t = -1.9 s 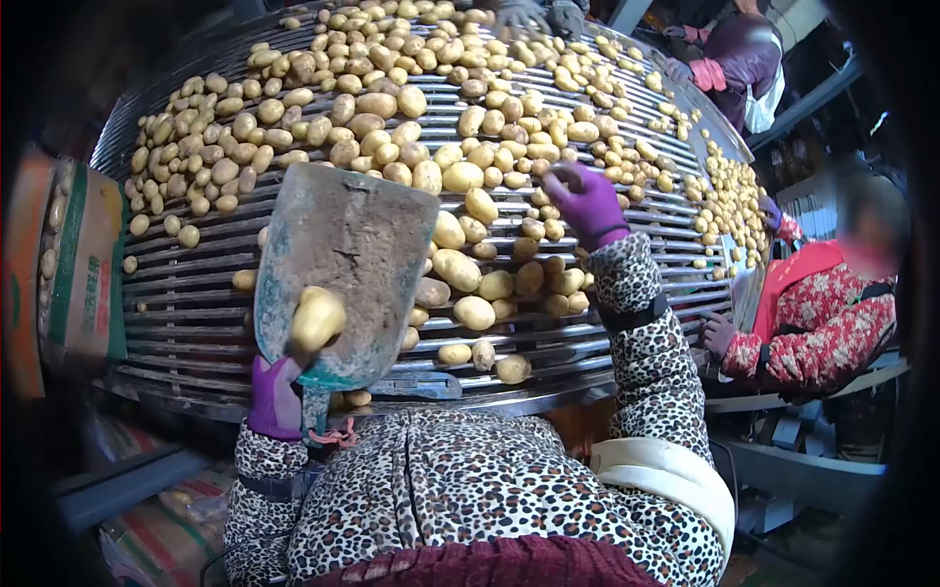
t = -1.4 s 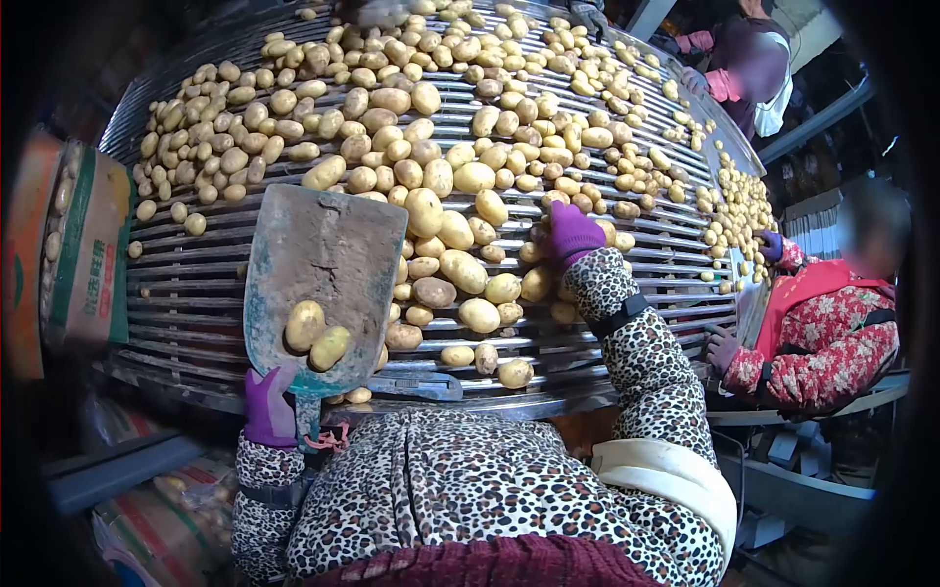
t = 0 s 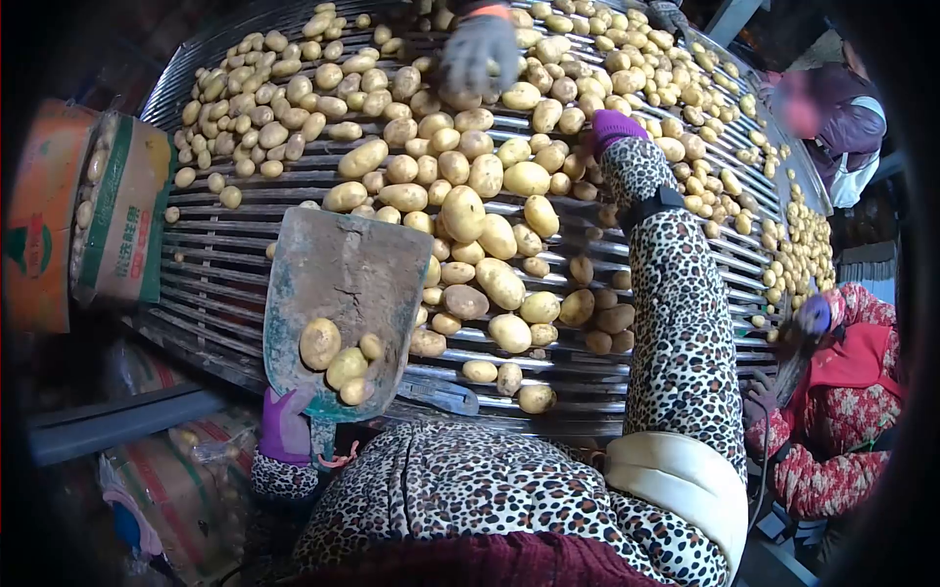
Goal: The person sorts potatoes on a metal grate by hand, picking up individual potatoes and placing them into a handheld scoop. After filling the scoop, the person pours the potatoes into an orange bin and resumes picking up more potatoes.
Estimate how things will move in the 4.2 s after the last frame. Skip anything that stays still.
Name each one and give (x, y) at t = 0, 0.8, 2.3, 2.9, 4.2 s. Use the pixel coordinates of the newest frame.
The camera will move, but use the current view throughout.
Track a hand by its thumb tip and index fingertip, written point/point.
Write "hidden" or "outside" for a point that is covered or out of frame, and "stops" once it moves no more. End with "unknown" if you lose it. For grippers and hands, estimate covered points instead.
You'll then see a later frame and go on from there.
green metal scoop: (347, 311) (333, 299) (260, 298) (273, 308) (282, 296)
speckled oval potato: (319, 343) (312, 331) (258, 329) (267, 336) (271, 324)
greenish oval potato: (347, 368) (344, 372) (280, 337) (288, 348) (295, 337)
left hand: (303, 388)/(299, 359) (291, 380)/(295, 361) (257, 361)/(263, 346) (259, 368)/(266, 345) (262, 360)/(268, 342)
right hand: (578, 145)/(594, 132) (565, 146)/(566, 127) (479, 352)/(447, 320) (457, 368)/(449, 332) (373, 345)/(367, 328)

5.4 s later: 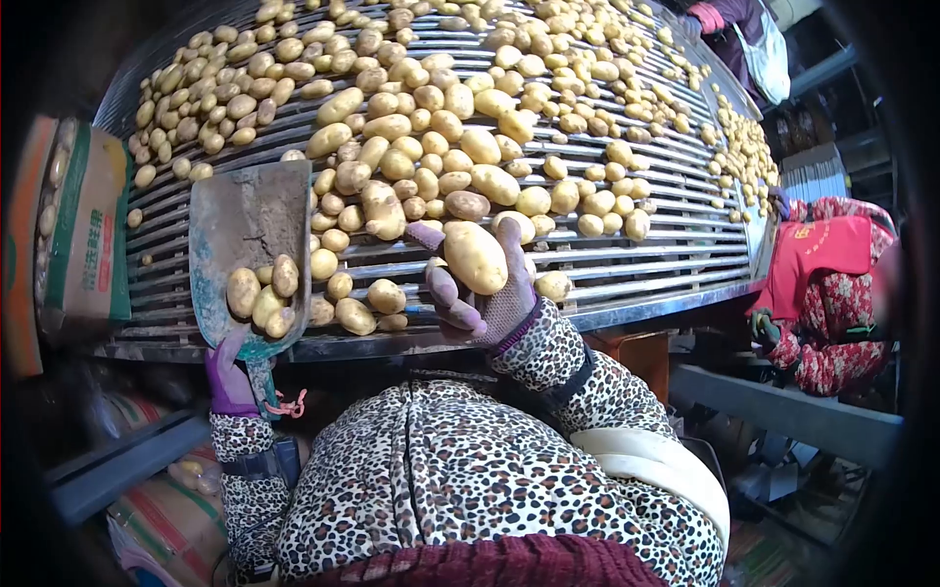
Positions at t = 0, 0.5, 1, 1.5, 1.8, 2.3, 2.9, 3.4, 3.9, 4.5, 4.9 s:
speckled oval potato: (242, 292) (238, 289) (236, 288) (234, 292) (239, 291) (235, 292) (234, 297) (227, 297) stops
large smooth oval potato: (474, 257) (605, 324) hidden hidden hidden hidden hidden hidden hidden hidden hidden
knobbly blemished potato: (382, 208) (382, 208) (382, 208) (390, 197) (396, 190) (406, 177) (257, 245) (247, 248) stops
plump tan potato: hidden hidden hidden hidden hidden hidden hidden hidden (354, 194) (368, 167) (372, 166)
left hand: (232, 330)/(247, 317) (227, 326)/(235, 319) (224, 331)/(234, 327) (224, 330)/(236, 316) (231, 333)/(237, 320) (228, 334)/(234, 321) (226, 333)/(226, 316) (222, 334)/(219, 314) stops
right hand: (523, 213)/(417, 230) (626, 324)/(578, 291) (670, 332)/(686, 325) (376, 241)/(348, 217) (401, 247)/(381, 229) (402, 126)/(361, 167) (446, 255)/(414, 223) (411, 180)/(399, 158) (452, 267)/(414, 241) (387, 189)/(374, 180) (373, 127)/(360, 149)

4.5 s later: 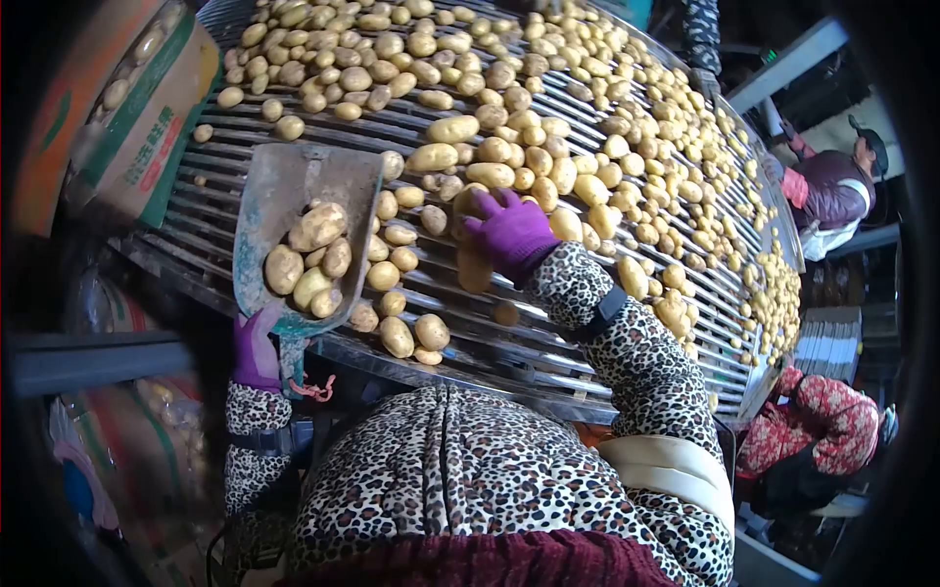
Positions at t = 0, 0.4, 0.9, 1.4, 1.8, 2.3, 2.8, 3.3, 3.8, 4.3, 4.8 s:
green metal scoop: (305, 238) (307, 236) (308, 236) (307, 236) (307, 237) (306, 235) (294, 227) (307, 235) (299, 233) (237, 240) (243, 291)
speckled oval potato: (284, 270) (283, 268) (284, 268) (284, 268) (285, 268) (283, 267) (280, 268) (281, 270) (276, 266) (227, 282) (227, 329)
greenish oval potato: (311, 288) (310, 288) (310, 289) (309, 289) (310, 289) (310, 288) (308, 292) (308, 291) (304, 285) (257, 290) (259, 343)
knobbly blemished potato: (317, 226) (318, 226) (320, 227) (313, 227) (312, 226) (312, 227) (309, 229) (319, 228) (310, 220) (246, 228) (248, 281)
plump tan potato: (468, 210) (485, 228) (415, 216) (343, 233) (340, 233) (346, 231) (336, 227) (413, 283) (445, 282) hidden hidden
left hand: (270, 303)/(267, 282) (273, 303)/(269, 278) (276, 302)/(274, 280) (276, 301)/(280, 284) (276, 298)/(276, 278) (272, 302)/(272, 282) (276, 300)/(277, 293) (274, 301)/(279, 284) (267, 298)/(268, 282) (226, 318)/(234, 300) (224, 364)/(223, 344)
right hand: (477, 239)/(468, 223) (501, 194)/(477, 202) (457, 186)/(405, 214) (505, 351)/(488, 328) (545, 301)/(547, 285) (421, 275)/(419, 243) (341, 257)/(344, 208) (421, 328)/(390, 243) (462, 323)/(425, 242) (513, 285)/(502, 265) (356, 226)/(353, 207)

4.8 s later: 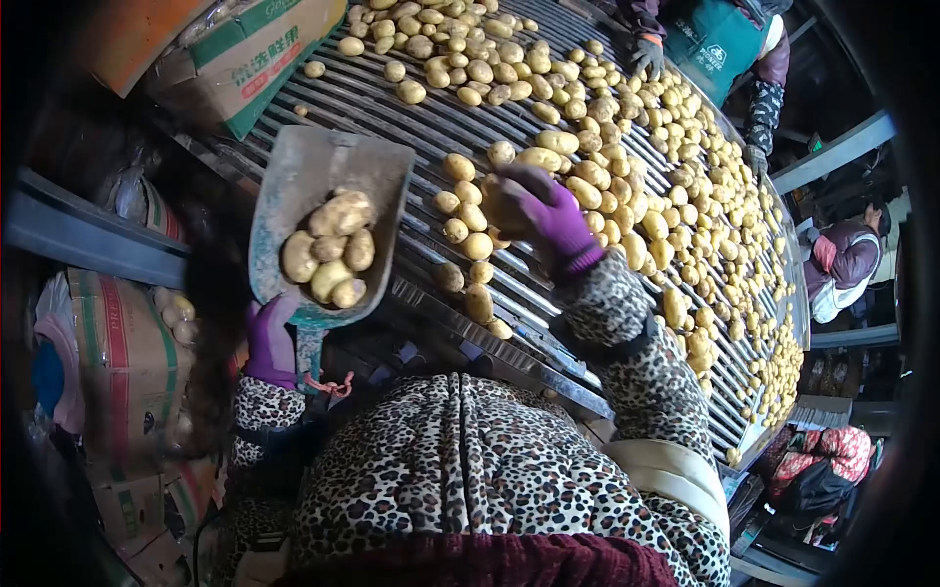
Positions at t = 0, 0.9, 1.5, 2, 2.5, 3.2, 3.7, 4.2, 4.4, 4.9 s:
green metal scoop: (331, 223) (371, 183) (376, 178) (438, 194) (439, 198) (431, 205) (447, 204) (486, 238) (483, 237) (469, 220)
speckled oval potato: (300, 257) (335, 178) (338, 174) (402, 176) (402, 184) (394, 189) (418, 185) (468, 218) (467, 219) (450, 204)
greenish oval potato: (331, 280) (369, 245) (380, 239) (428, 249) (426, 254) (416, 261) (431, 256) (450, 287) (440, 285) (434, 273)
knobbly blemished potato: (341, 214) (390, 177) (391, 172) (456, 187) (452, 196) (442, 204) (462, 199) (495, 243) (488, 245) (481, 226)
pair of long yellow potatoes: (546, 151) (546, 151) (546, 151) (546, 151) (546, 151) (549, 143) (670, 270) (671, 405) (658, 438) (607, 494)
left hand: (285, 291)/(287, 272) (331, 256)/(334, 241) (342, 243)/(343, 234) (393, 249)/(393, 227) (382, 250)/(382, 234) (369, 260)/(364, 248) (398, 252)/(399, 233) (430, 273)/(431, 270) (422, 270)/(422, 274) (407, 261)/(414, 261)
right hand: (505, 187)/(494, 172) (558, 324)/(556, 295) (451, 187)/(439, 168) (643, 286)/(647, 278) (565, 171)/(571, 157) (544, 166)/(539, 142) (715, 264)/(666, 246) (674, 425)/(685, 380) (684, 457)/(674, 424) (655, 487)/(667, 485)

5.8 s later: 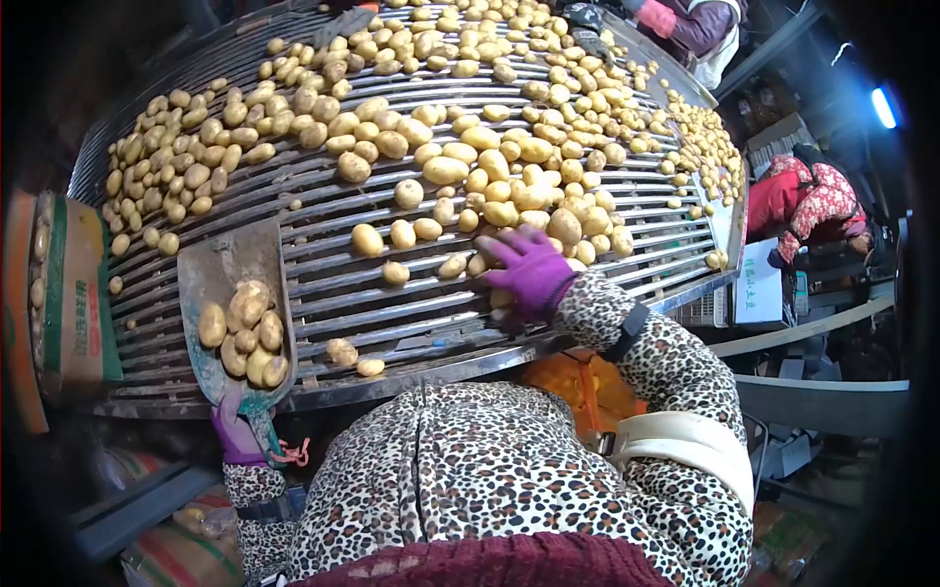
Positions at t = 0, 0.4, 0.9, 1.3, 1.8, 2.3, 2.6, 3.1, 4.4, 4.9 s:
green metal scoop: (237, 313) (240, 316) (313, 275) (319, 268) (309, 264) (308, 264) (307, 265) (307, 265) (308, 267) (297, 266)
speckled oval potato: (211, 324) (215, 325) (277, 272) (285, 264) (275, 263) (273, 265) (273, 264) (272, 263) (267, 269) (257, 272)
greenish oval potato: (260, 367) (261, 367) (316, 331) (323, 325) (317, 315) (315, 316) (315, 319) (315, 318) (316, 321) (309, 320)
knobbly blemished potato: (248, 304) (252, 305) (324, 269) (324, 259) (321, 254) (319, 256) (318, 256) (319, 254) (325, 256) (312, 256)
smooth yellow oval potato: hidden hidden (501, 218) (354, 229) (270, 312) (267, 314) (266, 315) (268, 313) (267, 317) (260, 322)
large oblong yellow potato: hidden hidden hidden hidden hidden hidden (530, 193) (507, 220) (291, 272) (280, 274)
left hand: (230, 387)/(236, 370) (230, 386)/(236, 371) (278, 344)/(281, 327) (289, 335)/(285, 316) (284, 329)/(285, 311) (283, 331)/(282, 315) (282, 334)/(282, 316) (283, 335)/(282, 317) (283, 336)/(283, 320) (278, 337)/(274, 320)
right hand: (503, 312)/(480, 274) (571, 234)/(568, 222) (503, 232)/(500, 210) (422, 231)/(409, 184) (524, 289)/(513, 251) (549, 206)/(531, 182) (534, 207)/(530, 180) (498, 257)/(482, 200) (513, 245)/(506, 229) (370, 166)/(348, 146)

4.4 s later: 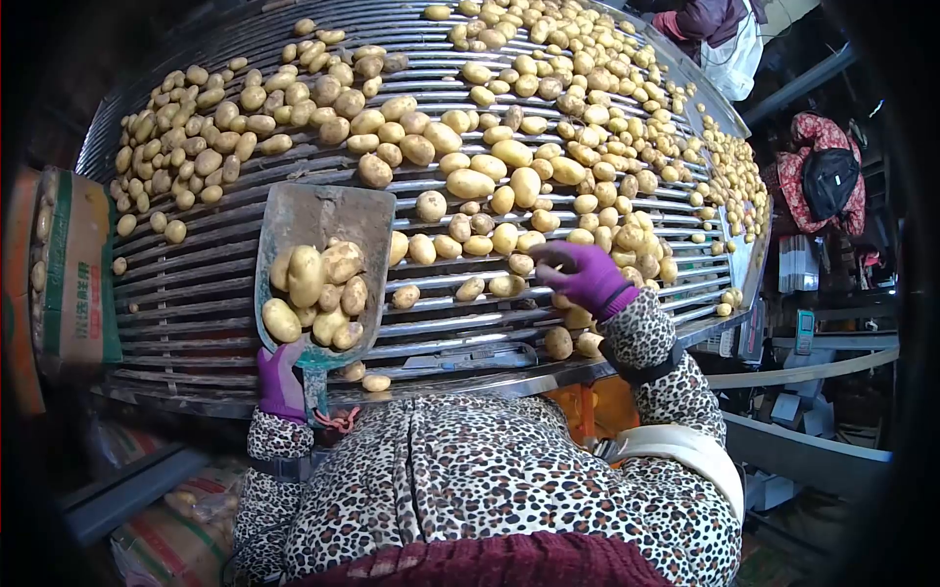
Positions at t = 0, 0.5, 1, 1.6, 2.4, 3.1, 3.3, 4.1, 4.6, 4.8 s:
green metal scoop: (323, 271) (312, 270) (306, 270) (310, 269) (302, 262) (315, 266) stops
knobbly blemished potato: (341, 261) (327, 260) (321, 257) (325, 259) (319, 254) (330, 258) stops
large oblong yellow potato: (305, 276) (294, 277) (289, 276) (294, 278) (286, 270) (297, 273) stops
round brownish potato: hidden hidden hidden hidden hidden hidden (484, 152) (352, 230) stops
small yellow-green potato: hidden hidden hidden hidden hidden hidden hidden hidden (364, 177) (315, 231)
right hand: (531, 276)/(526, 257) (393, 175)/(371, 151) (512, 162)/(502, 136) (410, 143)/(395, 118) (489, 283)/(465, 263) (527, 158)/(526, 138) (472, 152)/(475, 137) (528, 133)/(533, 113) (377, 191)/(369, 155) (405, 245)/(394, 187)

